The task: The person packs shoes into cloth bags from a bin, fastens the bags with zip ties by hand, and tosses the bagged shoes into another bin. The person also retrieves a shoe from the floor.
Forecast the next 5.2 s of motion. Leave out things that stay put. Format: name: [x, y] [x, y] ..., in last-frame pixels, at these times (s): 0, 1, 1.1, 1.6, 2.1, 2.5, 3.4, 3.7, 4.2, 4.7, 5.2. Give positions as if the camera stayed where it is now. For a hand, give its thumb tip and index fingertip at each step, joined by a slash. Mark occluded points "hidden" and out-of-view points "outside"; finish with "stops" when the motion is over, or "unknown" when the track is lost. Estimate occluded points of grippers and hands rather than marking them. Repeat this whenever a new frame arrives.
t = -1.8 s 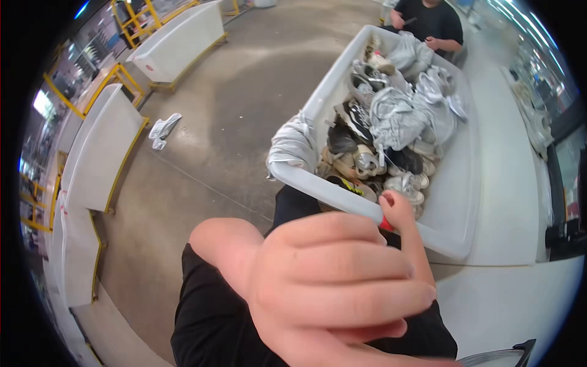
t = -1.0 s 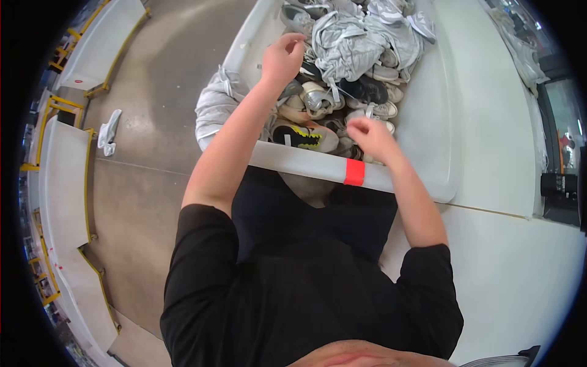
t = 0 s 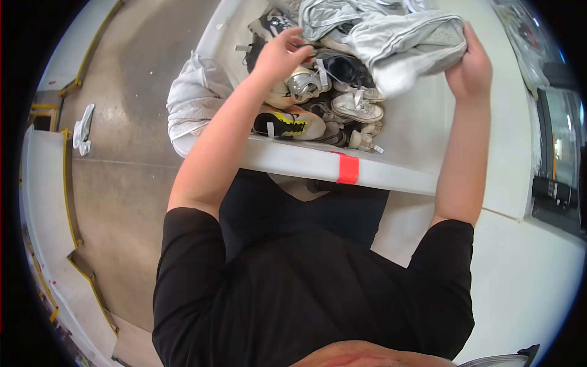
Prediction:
light grey cloth bag: [408, 48] [359, 137] [358, 147] [346, 156] [364, 158] [366, 147] [392, 133] [374, 104] [300, 115] [287, 104] [287, 117]
white canvas sneaker: [357, 107] [357, 107] [357, 107] [357, 107] [357, 107] [357, 107] [357, 107] [357, 107] [357, 107] [347, 107] [364, 97]
white canvas sneaker: [371, 94] [371, 94] [371, 94] [371, 94] [371, 94] [371, 94] [371, 94] [371, 94] [371, 94] [374, 93] [370, 124]
left hand: [311, 52]/[304, 34] outside outside/[408, 0] [346, 157]/[332, 125] [327, 94]/[324, 82] [365, 85]/[364, 75] [264, 81]/[260, 74] [202, 10]/[218, 11] [214, 93]/[217, 93] [233, 123]/[230, 127] [231, 120]/[228, 121]
right hand: [455, 26]/[443, 14] [323, 159]/[315, 128] [346, 135]/[330, 111] [388, 91]/[373, 82] [426, 87]/[417, 76] [442, 86]/[439, 72] [547, 83]/[536, 61] [532, 89]/[523, 73] [383, 129]/[379, 118] [355, 99]/[357, 95] [392, 101]/[386, 97]

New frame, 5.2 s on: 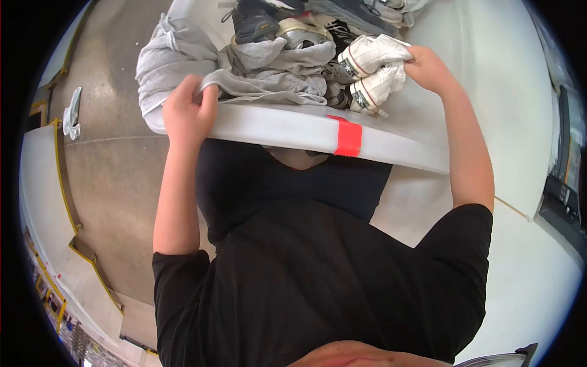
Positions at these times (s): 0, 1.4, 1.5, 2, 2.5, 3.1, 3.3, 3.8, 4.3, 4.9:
light grey cloth bag: [269, 75] [266, 118] [257, 98] [269, 74] [375, 28] [290, 100] [291, 102] [292, 117] [296, 138] [326, 138]
white canvas sneaker: [371, 55] [310, 130] [310, 127] [425, 114] [354, 86] [413, 133] [366, 123] [332, 128] [338, 139] [346, 135]
white canvas sneaker: [378, 87] [371, 127] [369, 122] [405, 141] [391, 115] [410, 127] [417, 132] [396, 141] [400, 160] [399, 154]
left hand: [205, 84]/[203, 86] [278, 140]/[269, 109] [243, 108]/[236, 80] outside/[246, 4] [400, 47]/[363, 26] [266, 50]/[262, 34] [291, 119]/[289, 91] [342, 189]/[319, 137] [342, 184]/[309, 133] [356, 185]/[329, 131]
right hand: [405, 63]/[398, 57] [329, 189]/[339, 157] [333, 181]/[346, 155] [467, 123]/[457, 107] [384, 54]/[374, 44] [463, 146]/[468, 130] [403, 161]/[406, 157] [342, 201]/[338, 197] [370, 202]/[392, 165] [370, 181]/[375, 160]

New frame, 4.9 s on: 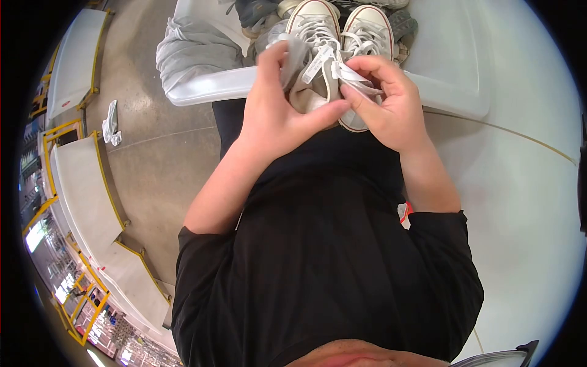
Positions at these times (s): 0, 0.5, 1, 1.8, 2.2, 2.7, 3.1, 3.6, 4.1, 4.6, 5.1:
light grey cloth bag: [286, 53] [285, 44] [282, 47] [280, 48] [284, 51] [281, 59] [275, 56] [276, 46] stops
white canvas sneaker: [315, 53] [319, 57] [318, 52] [308, 53] [313, 48] [317, 50] [312, 58] [324, 7] [144, 163] [191, 210] [125, 228]
white canvas sneaker: [367, 53] [368, 58] [369, 54] [357, 49] [362, 50] [373, 56] [371, 52] [376, 42] [144, 126] [194, 192] [122, 214]
left hand: [329, 91]/[287, 47] [301, 82]/[305, 67] [316, 93]/[313, 75] [286, 87]/[308, 77] [304, 97]/[310, 83] [306, 133]/[298, 102] [278, 98]/[269, 66] [225, 59]/[244, 32] [144, 163]/[162, 111] [190, 221]/[190, 201] [128, 240]/[121, 223]
right hand: [347, 89]/[346, 67] [350, 81]/[355, 56] [314, 82]/[332, 79] [308, 75]/[330, 77] [312, 79]/[331, 80] [314, 137]/[332, 102] [316, 101]/[322, 60] outside [187, 221]/[150, 209] [186, 217]/[167, 209] [201, 171]/[189, 159]

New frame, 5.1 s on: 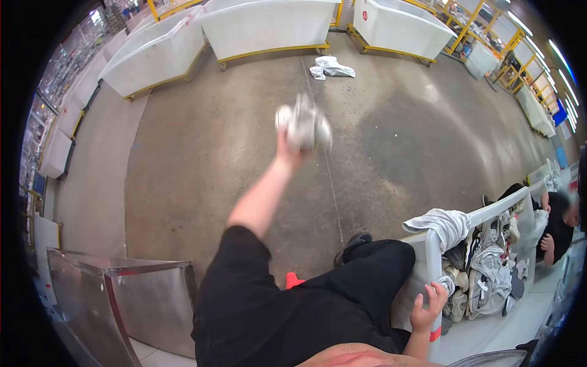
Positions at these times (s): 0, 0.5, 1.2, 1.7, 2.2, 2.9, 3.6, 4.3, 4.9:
white canvas sneaker: [316, 128] [299, 99] [290, 85] [290, 85] [290, 85] [290, 85] [290, 85] outside hidden
left hand: [281, 124]/[300, 117] [328, 84]/[325, 88] [351, 216]/[351, 216] [356, 237]/[345, 242] [307, 183]/[302, 202] [261, 91]/[258, 95] [257, 51]/[256, 54] [253, 52]/[250, 60] [257, 29]/[256, 32]
right hand: [420, 297]/[427, 288] [419, 298]/[424, 292] [444, 304]/[454, 295] [436, 301]/[453, 287] [439, 301]/[450, 295] [368, 108]/[372, 111] [295, 79]/[298, 79] outside [317, 41]/[318, 47]

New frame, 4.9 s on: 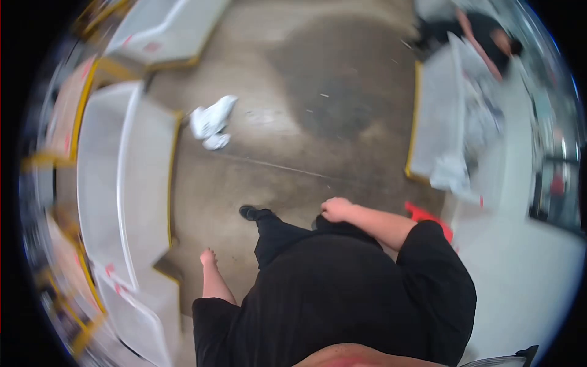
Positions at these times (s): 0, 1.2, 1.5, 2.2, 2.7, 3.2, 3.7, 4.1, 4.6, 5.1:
light grey cloth bag: [460, 177] [460, 177] [460, 177] [460, 177] [461, 179] [485, 186] [487, 188] [470, 177] stops
left hand: [214, 244]/[214, 242] [464, 156]/[458, 148] [465, 164]/[460, 148] [471, 165]/[471, 155] [474, 188]/[472, 188] [487, 189]/[487, 183] [497, 192]/[495, 190] [508, 205]/[508, 201] unknown
right hand: [324, 215]/[323, 212] [477, 208]/[477, 208] [492, 198]/[493, 197] [486, 194]/[484, 194] [470, 184]/[469, 181] [495, 188]/[494, 183] [498, 189]/[498, 186] [494, 189]/[493, 185] [484, 192]/[483, 189] [487, 192]/[487, 190]

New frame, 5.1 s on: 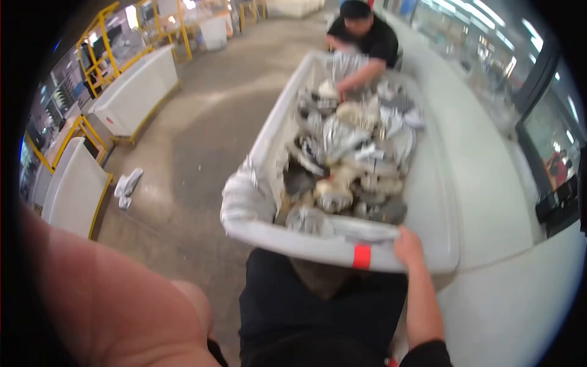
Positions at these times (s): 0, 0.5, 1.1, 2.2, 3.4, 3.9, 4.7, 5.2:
light grey cloth bag: [330, 224] [330, 229] [369, 220] [305, 221] [312, 231] [324, 228] [309, 198] [300, 203]
dark grey sneaker: [298, 177] [298, 177] [298, 177] [293, 178] [348, 220] [389, 203] [360, 209] hidden
right hand: [397, 238]/[398, 234] [396, 239]/[395, 236] [405, 206]/[401, 192] [301, 184]/[310, 181] [384, 198]/[386, 185] [414, 218]/[420, 204] [347, 216]/[353, 190] [340, 216]/[346, 200]

